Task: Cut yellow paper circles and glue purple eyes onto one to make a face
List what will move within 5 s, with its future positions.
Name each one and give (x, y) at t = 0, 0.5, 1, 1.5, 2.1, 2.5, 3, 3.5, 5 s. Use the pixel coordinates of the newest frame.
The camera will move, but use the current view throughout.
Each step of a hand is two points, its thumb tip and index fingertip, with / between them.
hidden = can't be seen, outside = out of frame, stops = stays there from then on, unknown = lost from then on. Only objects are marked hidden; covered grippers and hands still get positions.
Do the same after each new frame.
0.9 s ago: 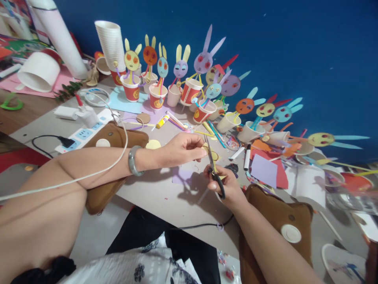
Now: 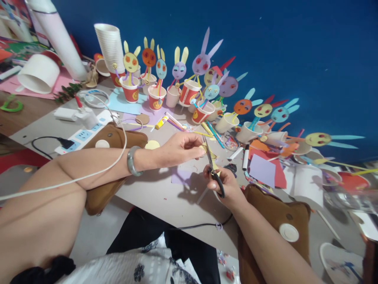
left hand: (203, 152)/(196, 153) (205, 151)/(199, 151) (205, 154)/(200, 154) (207, 154)/(199, 155) (205, 152)/(198, 154) (203, 152)/(198, 151) (202, 150)/(198, 149) (202, 149)/(197, 149) (198, 145)/(192, 146)

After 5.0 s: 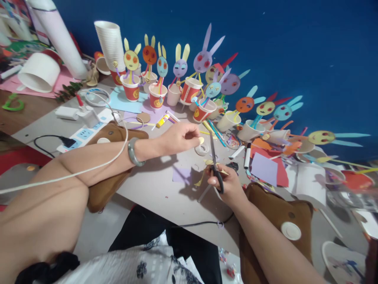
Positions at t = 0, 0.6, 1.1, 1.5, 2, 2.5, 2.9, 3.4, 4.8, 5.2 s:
black-handled scissors: (215, 164) (211, 167) (211, 168) (218, 168) (218, 169) (241, 156) (235, 159) (230, 162) (213, 165) (212, 165)
small yellow paper circle: (201, 140) (159, 166) (152, 164) (152, 164) (152, 164) (152, 164) hidden hidden hidden hidden
yellow paper piece with curled trimmings: (209, 163) (209, 163) (209, 163) (209, 163) (206, 162) (208, 148) (208, 162) (204, 168) (207, 147) (208, 149)
left hand: (200, 143)/(194, 144) (155, 164)/(157, 163) (153, 159)/(156, 159) (190, 172)/(203, 158) (200, 167)/(202, 163) (207, 149)/(204, 149) (211, 165)/(205, 163) (209, 171)/(201, 168) (209, 147)/(200, 147) (210, 151)/(201, 149)
right hand: (204, 179)/(214, 179) (201, 182)/(213, 184) (202, 185)/(212, 185) (214, 186)/(215, 184) (214, 187)/(213, 185) (231, 163)/(222, 168) (212, 164)/(212, 165) (208, 167)/(213, 169) (206, 178)/(205, 177) (206, 180)/(205, 178)

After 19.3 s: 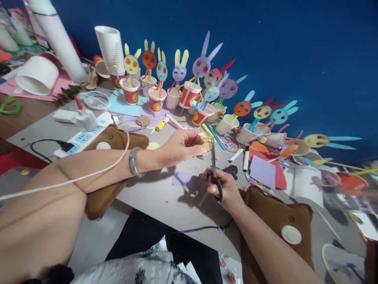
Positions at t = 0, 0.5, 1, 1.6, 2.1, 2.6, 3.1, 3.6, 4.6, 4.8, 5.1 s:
left hand: (208, 152)/(200, 149) (208, 151)/(199, 148) (208, 148)/(200, 146) (208, 145)/(201, 147) (211, 147)/(200, 143) (211, 147)/(203, 141) (208, 147)/(202, 152) (208, 150)/(203, 154) stops

